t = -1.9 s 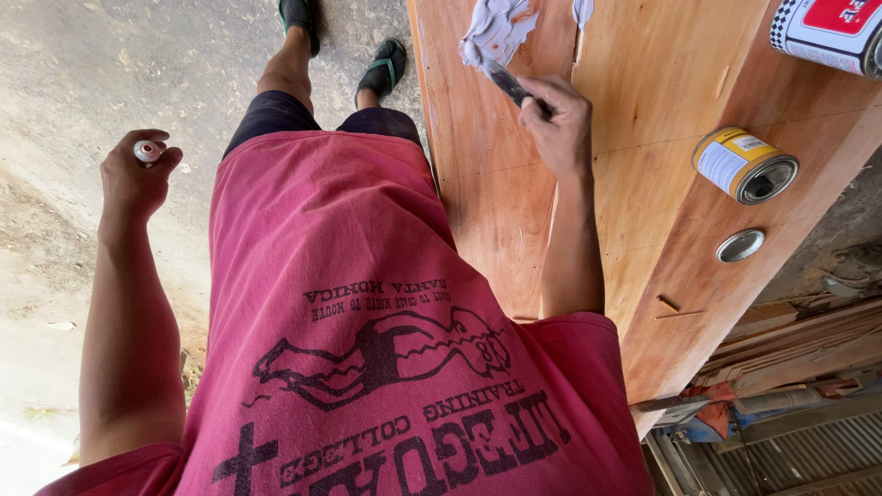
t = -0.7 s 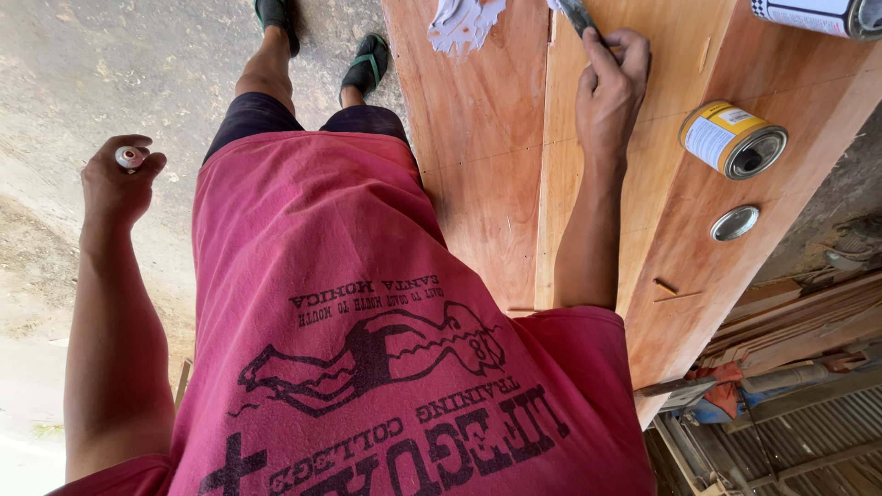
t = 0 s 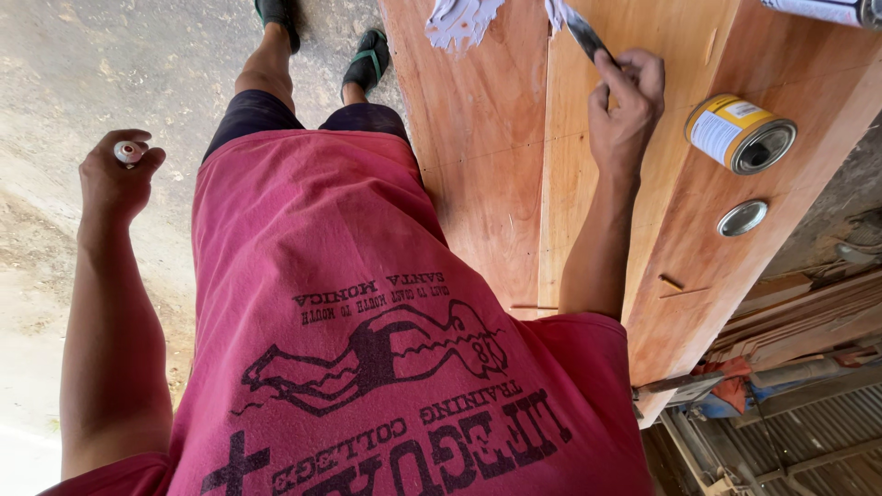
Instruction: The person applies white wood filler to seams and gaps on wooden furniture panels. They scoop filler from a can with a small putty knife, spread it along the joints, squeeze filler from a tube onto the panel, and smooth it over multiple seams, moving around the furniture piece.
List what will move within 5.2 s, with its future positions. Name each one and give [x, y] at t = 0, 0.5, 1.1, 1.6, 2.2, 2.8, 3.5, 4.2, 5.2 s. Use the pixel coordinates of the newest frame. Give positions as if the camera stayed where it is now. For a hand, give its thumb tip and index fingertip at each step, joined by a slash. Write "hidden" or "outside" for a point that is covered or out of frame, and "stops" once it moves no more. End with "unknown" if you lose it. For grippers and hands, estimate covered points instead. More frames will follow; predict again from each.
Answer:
small putty knife with dark handle: [594, 45] [592, 42] [603, 53] [487, 39] [564, 69] [580, 70] [597, 79] [483, 105] outside
small white and red tube: [128, 152] [128, 154] [126, 150] [127, 148] [127, 157] [116, 145] [116, 144] outside outside
left hand: [161, 156]/[145, 139] [161, 159]/[145, 144] [160, 154]/[144, 138] [161, 153]/[144, 137] [160, 161]/[144, 146] [151, 151]/[134, 134] [150, 147]/[134, 129] outside outside
right hand: [603, 82]/[598, 50] [609, 74]/[603, 41] [608, 94]/[604, 63] [510, 76]/[499, 49] [575, 91]/[571, 67] [588, 108]/[586, 82] [601, 111]/[603, 87] [464, 131]/[475, 116] outside

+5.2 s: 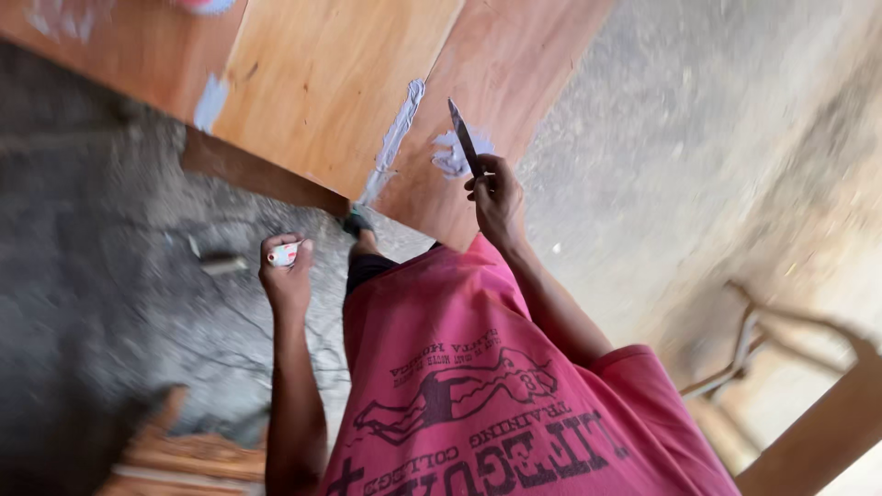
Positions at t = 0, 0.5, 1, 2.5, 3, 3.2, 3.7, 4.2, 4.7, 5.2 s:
small putty knife with dark handle: [467, 145] [461, 203] [510, 226] [376, 70] [354, 96] [348, 110] [327, 148] [331, 141] [335, 134] [370, 182]
small white and red tube: [284, 254] [324, 30] hidden hidden hidden hidden hidden hidden hidden hidden
left hand: [307, 242]/[295, 238] [338, 45]/[319, 19] [419, 32]/[430, 2] [349, 67]/[368, 66] [330, 86]/[355, 97] [324, 102]/[347, 109] [302, 137]/[326, 145] [341, 61]/[352, 62] [312, 123]/[337, 134] [357, 197]/[366, 194]
right hand: [485, 180]/[477, 163] [466, 238]/[467, 223] [503, 253]/[508, 240] [401, 308]/[411, 301] [394, 302]/[403, 295] [390, 301]/[399, 294] [382, 303]/[391, 294] [380, 298]/[390, 289] [381, 300]/[390, 292] [357, 212]/[368, 195]

